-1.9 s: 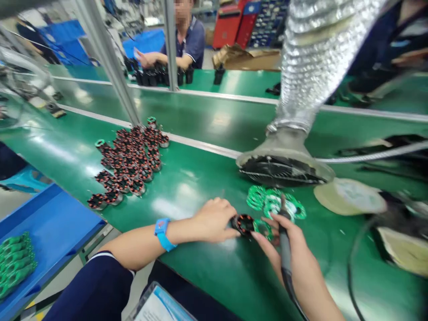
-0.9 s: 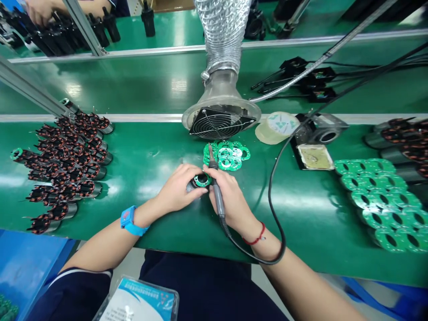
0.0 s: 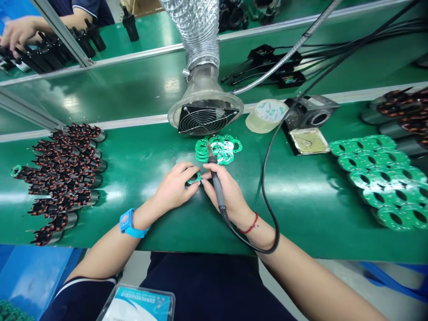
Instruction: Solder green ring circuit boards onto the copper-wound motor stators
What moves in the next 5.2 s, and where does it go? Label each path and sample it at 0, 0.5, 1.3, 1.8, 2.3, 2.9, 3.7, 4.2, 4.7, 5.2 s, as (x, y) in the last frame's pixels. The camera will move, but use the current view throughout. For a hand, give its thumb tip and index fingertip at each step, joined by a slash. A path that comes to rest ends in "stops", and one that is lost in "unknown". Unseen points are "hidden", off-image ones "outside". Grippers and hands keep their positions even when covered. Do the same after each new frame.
soldering iron: (217, 185) (207, 183) (207, 194) (244, 191) (238, 189) (213, 182) (208, 194) (240, 197) (233, 194) (210, 187)
left hand: (197, 182)/(202, 172) (180, 185)/(183, 183) (185, 174)/(184, 177) (183, 172)/(183, 174) (183, 172)/(183, 175) (182, 177)/(184, 174) (187, 177)/(186, 179) (184, 177)/(184, 179) (183, 178)/(184, 180) (191, 182)/(189, 183)
right hand: (205, 181)/(202, 167) (195, 183)/(191, 168) (196, 188)/(187, 174) (220, 186)/(216, 178) (219, 183)/(217, 170) (192, 185)/(197, 163) (195, 187)/(188, 172) (219, 193)/(213, 184) (216, 187)/(213, 171) (197, 185)/(193, 167)

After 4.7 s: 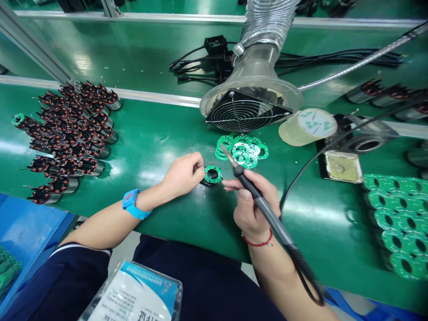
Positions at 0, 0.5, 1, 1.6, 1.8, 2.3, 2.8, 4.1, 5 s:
soldering iron: (259, 202) (226, 187) (221, 190) (235, 198) (259, 200) (268, 207) (251, 217) (220, 194) (219, 187)
left hand: (198, 169)/(199, 172) (206, 176)/(203, 177) (208, 170)/(203, 175) (201, 168)/(199, 171) (201, 166)/(199, 171) (202, 164)/(199, 170) (202, 164)/(200, 170) (209, 180)/(214, 170) (208, 176)/(214, 161)
right hand: (238, 189)/(243, 172) (212, 181)/(214, 161) (207, 187)/(209, 164) (220, 184)/(220, 166) (234, 187)/(238, 169) (242, 194)/(239, 184) (230, 202)/(226, 192) (214, 182)/(215, 165) (213, 176)/(215, 157)

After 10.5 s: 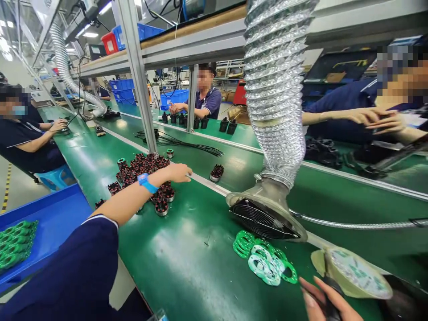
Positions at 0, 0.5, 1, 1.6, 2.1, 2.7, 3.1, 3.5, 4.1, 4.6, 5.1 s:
soldering iron: hidden outside (299, 305) (251, 287) outside outside outside outside outside outside outside
copper-wound motor stator: (217, 173) (211, 169) (185, 182) stops
copper-wound motor stator: hidden hidden hidden (212, 255) (210, 250) (213, 262) (213, 262) (209, 259) (210, 263) (211, 264) (212, 266)
green ring circuit board: hidden hidden (281, 272) (243, 267) (231, 276) stops
left hand: (189, 182)/(192, 177) (216, 171)/(214, 167) (176, 184)/(184, 175) (203, 260)/(214, 243) (206, 260)/(219, 250) (207, 265)/(228, 263) (208, 266)/(228, 264) (205, 266)/(224, 262) (206, 269)/(226, 268) (207, 268)/(227, 269) (207, 266)/(229, 271)

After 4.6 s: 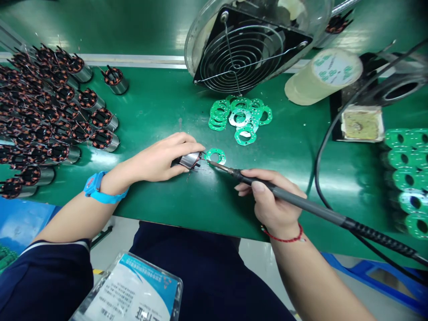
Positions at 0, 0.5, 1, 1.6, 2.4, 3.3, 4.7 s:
soldering iron: (284, 194) (284, 194) (283, 197) (263, 185) (225, 178) (229, 173) (234, 182)
copper-wound motor stator: (190, 160) (192, 161) (194, 161) (190, 158) (195, 168) (197, 170) (207, 173)
green ring circuit board: (215, 157) (215, 157) (215, 157) (215, 157) (209, 173) (210, 165) (215, 162)
left hand: (188, 167)/(208, 154) (188, 164)/(211, 155) (187, 162)/(211, 156) (189, 168)/(205, 149) (190, 166)/(200, 162) (195, 182)/(198, 164) (204, 180)/(216, 171)
right hand: (249, 181)/(243, 173) (250, 180)/(243, 172) (247, 181)/(249, 168) (235, 173)/(237, 155) (196, 182)/(212, 154) (204, 174)/(209, 144) (213, 179)/(219, 156)

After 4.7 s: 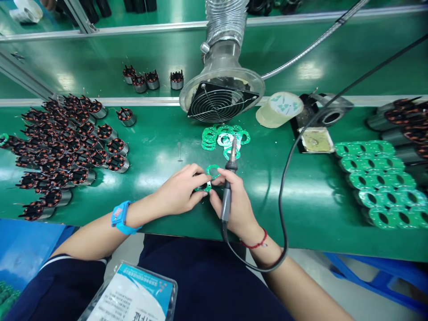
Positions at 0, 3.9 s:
soldering iron: (227, 192) (216, 184)
copper-wound motor stator: (206, 185) (196, 187)
green ring circuit board: (211, 177) (200, 182)
left hand: (204, 192)/(212, 184) (151, 155)/(152, 146)
right hand: (211, 190)/(214, 171) (198, 191)/(189, 172)

